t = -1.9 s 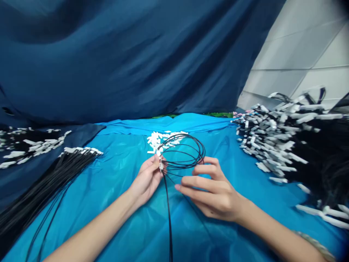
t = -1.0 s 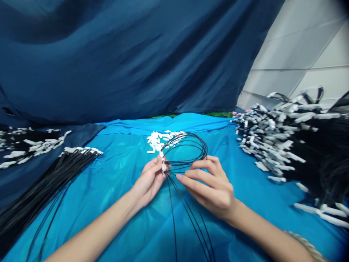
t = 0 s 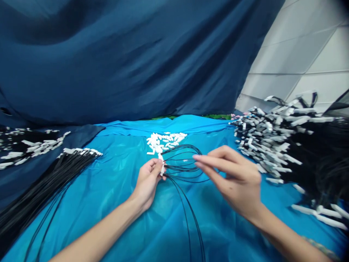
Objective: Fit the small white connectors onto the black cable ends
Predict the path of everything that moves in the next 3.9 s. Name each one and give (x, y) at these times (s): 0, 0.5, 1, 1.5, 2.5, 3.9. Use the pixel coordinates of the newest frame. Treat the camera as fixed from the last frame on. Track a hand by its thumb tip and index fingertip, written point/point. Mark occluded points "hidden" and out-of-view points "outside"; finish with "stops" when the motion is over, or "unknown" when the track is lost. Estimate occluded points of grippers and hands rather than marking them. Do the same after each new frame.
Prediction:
black cable bundle with white connectors: (181, 164) (184, 168) (185, 170) (185, 170) (185, 171) (180, 164)
left hand: (164, 158)/(166, 165) (170, 164)/(171, 171) (172, 166)/(172, 174) (173, 166)/(172, 174) (173, 166)/(173, 174) (165, 160)/(167, 167)
right hand: (202, 164)/(195, 158) (185, 169)/(182, 168) (184, 171)/(181, 171) (184, 170)/(180, 171) (179, 172)/(177, 174) (182, 182)/(174, 179)

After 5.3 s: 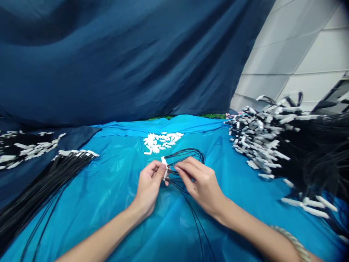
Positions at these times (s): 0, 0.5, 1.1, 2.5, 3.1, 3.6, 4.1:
black cable bundle with white connectors: (181, 164) (182, 165) (182, 165) (173, 155) (173, 154) (175, 161) (178, 167)
left hand: (168, 164)/(168, 171) (168, 165)/(168, 172) (168, 165)/(168, 172) (155, 155)/(157, 159) (154, 155)/(157, 158) (157, 158)/(160, 164) (165, 162)/(166, 169)
right hand: (179, 170)/(173, 169) (177, 172)/(173, 174) (178, 172)/(174, 174) (177, 184)/(171, 182) (184, 175)/(176, 173) (223, 140)/(212, 129) (182, 171)/(175, 169)

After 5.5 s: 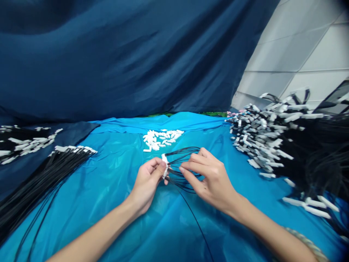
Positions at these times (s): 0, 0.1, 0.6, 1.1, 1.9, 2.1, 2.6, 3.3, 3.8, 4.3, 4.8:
black cable bundle with white connectors: (179, 168) (180, 168) (180, 170) (180, 175) (179, 178) (178, 179) (178, 177) (183, 176) (184, 178) stops
left hand: (168, 161)/(168, 169) (168, 161)/(168, 170) (171, 163)/(169, 171) (172, 166)/(171, 175) (171, 166)/(171, 175) (173, 168)/(171, 177) (173, 167)/(170, 173) (172, 167)/(171, 175) (174, 167)/(173, 177) (174, 169)/(177, 173) (169, 165)/(169, 174)
right hand: (183, 170)/(181, 174) (183, 169)/(181, 174) (183, 168)/(180, 174) (181, 172)/(177, 178) (178, 174)/(177, 179) (178, 175)/(175, 180) (177, 172)/(174, 177) (179, 172)/(178, 178) (181, 174)/(181, 180) (182, 175)/(183, 181) (190, 170)/(194, 179)

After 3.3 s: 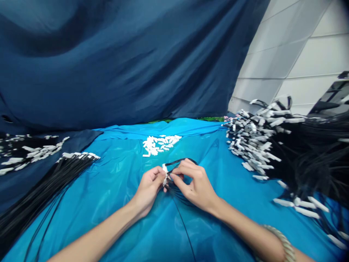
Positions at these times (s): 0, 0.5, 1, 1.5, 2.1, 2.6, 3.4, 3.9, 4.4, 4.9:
black cable bundle with white connectors: (178, 179) (178, 180) (179, 182) (178, 181) (180, 185) stops
right hand: (173, 175)/(172, 181) (175, 176)/(175, 182) (176, 177)/(177, 183) (183, 173)/(187, 181) (178, 179)/(177, 185) (178, 181)/(175, 183) (174, 181)/(171, 185) (174, 180)/(170, 183) (178, 178)/(174, 180) (177, 179)/(173, 180)

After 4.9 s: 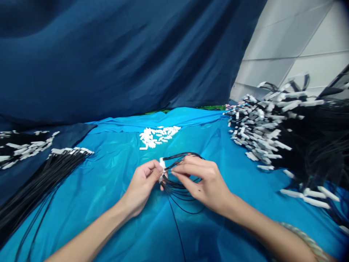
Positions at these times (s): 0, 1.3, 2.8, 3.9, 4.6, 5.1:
black cable bundle with white connectors: (178, 180) (179, 183) (169, 159) (179, 180) (179, 182) (178, 177)
left hand: (165, 166)/(164, 175) (167, 168)/(165, 178) (152, 155)/(154, 161) (164, 167)/(164, 175) (167, 168)/(164, 177) (166, 165)/(164, 173)
right hand: (176, 174)/(172, 176) (175, 174)/(171, 180) (210, 131)/(205, 125) (178, 172)/(176, 175) (179, 174)/(177, 178) (176, 172)/(174, 169)

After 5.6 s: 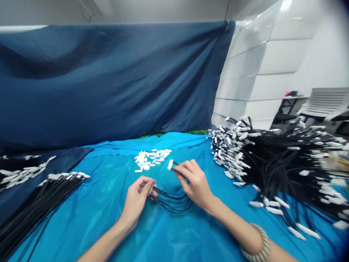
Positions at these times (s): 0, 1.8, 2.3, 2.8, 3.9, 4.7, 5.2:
black cable bundle with one white connector: hidden outside (21, 215) hidden (170, 193) (174, 209) (171, 209)
left hand: (155, 180)/(155, 184) (75, 189)/(74, 186) (64, 172)/(63, 173) outside (133, 171)/(143, 176) (137, 182)/(145, 185) (135, 179)/(142, 185)

